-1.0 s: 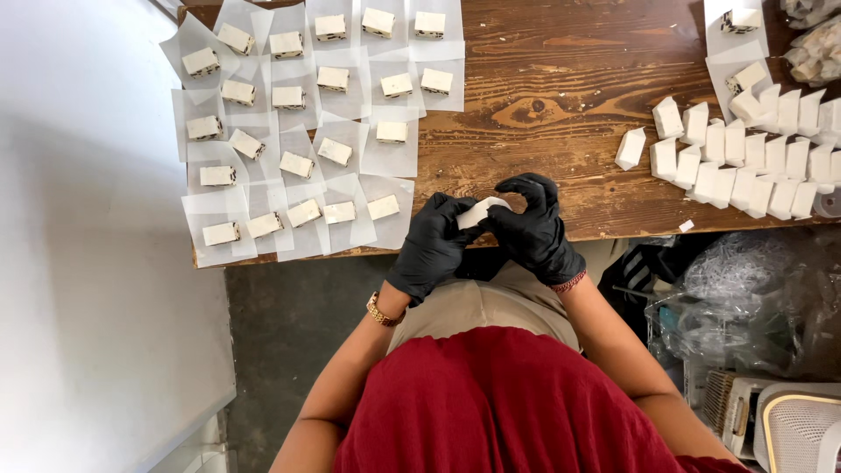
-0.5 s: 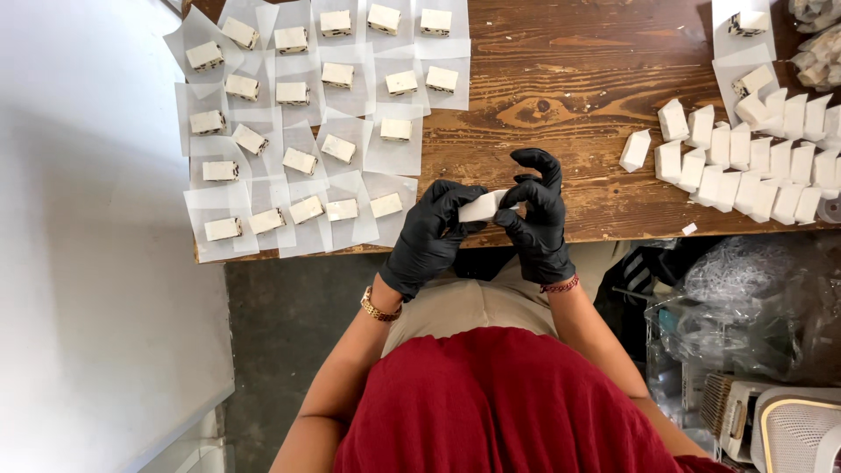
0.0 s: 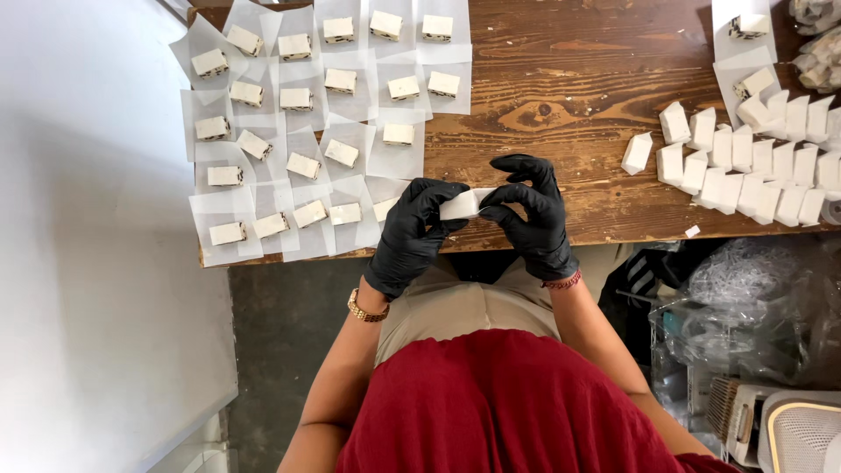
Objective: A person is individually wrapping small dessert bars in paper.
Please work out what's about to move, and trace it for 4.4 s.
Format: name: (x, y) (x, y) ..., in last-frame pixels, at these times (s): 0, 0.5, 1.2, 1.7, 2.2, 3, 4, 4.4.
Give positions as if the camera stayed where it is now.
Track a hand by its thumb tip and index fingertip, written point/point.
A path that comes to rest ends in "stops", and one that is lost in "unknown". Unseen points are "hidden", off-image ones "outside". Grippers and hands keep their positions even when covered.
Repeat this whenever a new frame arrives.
paper-wrapped dessert bar: (463, 205) (461, 213) (465, 216) (469, 209) (478, 209) (479, 209) (477, 233) (475, 229)
left hand: (463, 208)/(458, 185) (457, 208)/(452, 181) (467, 219)/(461, 197) (469, 218)/(461, 183) (480, 214)/(468, 191) (483, 214)/(465, 192) (477, 219)/(474, 192) (475, 219)/(467, 202)
right hand: (483, 204)/(488, 198) (483, 204)/(475, 192) (482, 202)/(475, 188) (489, 198)/(486, 195) (500, 194)/(486, 177) (476, 205)/(486, 187) (486, 202)/(485, 207) (483, 198)/(475, 193)

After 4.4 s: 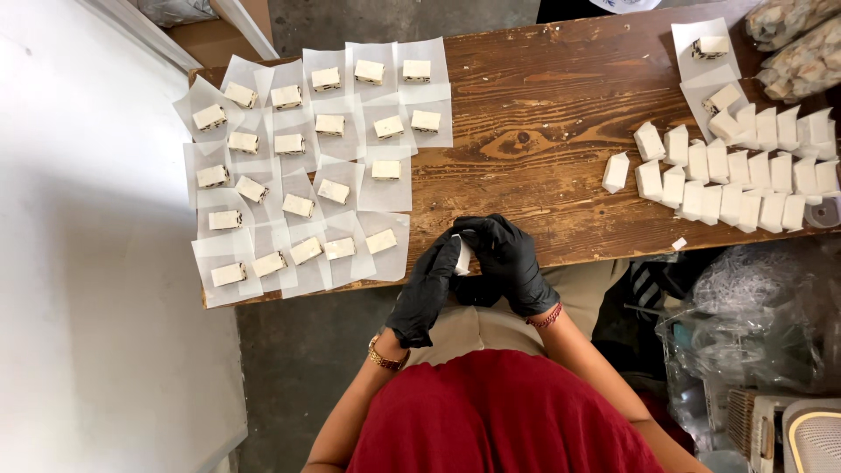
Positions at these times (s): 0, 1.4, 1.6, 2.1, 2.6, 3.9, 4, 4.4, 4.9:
paper-wrapped dessert bar: (461, 256) (441, 224) (448, 223) (473, 248) (764, 141) (776, 118) stops
dessert bar on paper square: (723, 99) (723, 99) (723, 99) (723, 99) (723, 99) (711, 86) (721, 84) (685, 82) (540, 105)
left hand: (460, 248)/(453, 231) (457, 235)/(433, 197) (465, 232)/(440, 196) (496, 257)/(468, 202) (400, 243)/(402, 227) (390, 233)/(394, 222) (388, 231)/(393, 219) (383, 235)/(390, 220) (380, 241)/(382, 227)
right hand: (465, 227)/(457, 223) (451, 256)/(461, 219) (468, 255)/(493, 196) (477, 247)/(476, 227) (751, 152)/(770, 130) (689, 91)/(709, 76) (672, 90)/(687, 85) (649, 90)/(642, 97) (516, 137)/(525, 144)

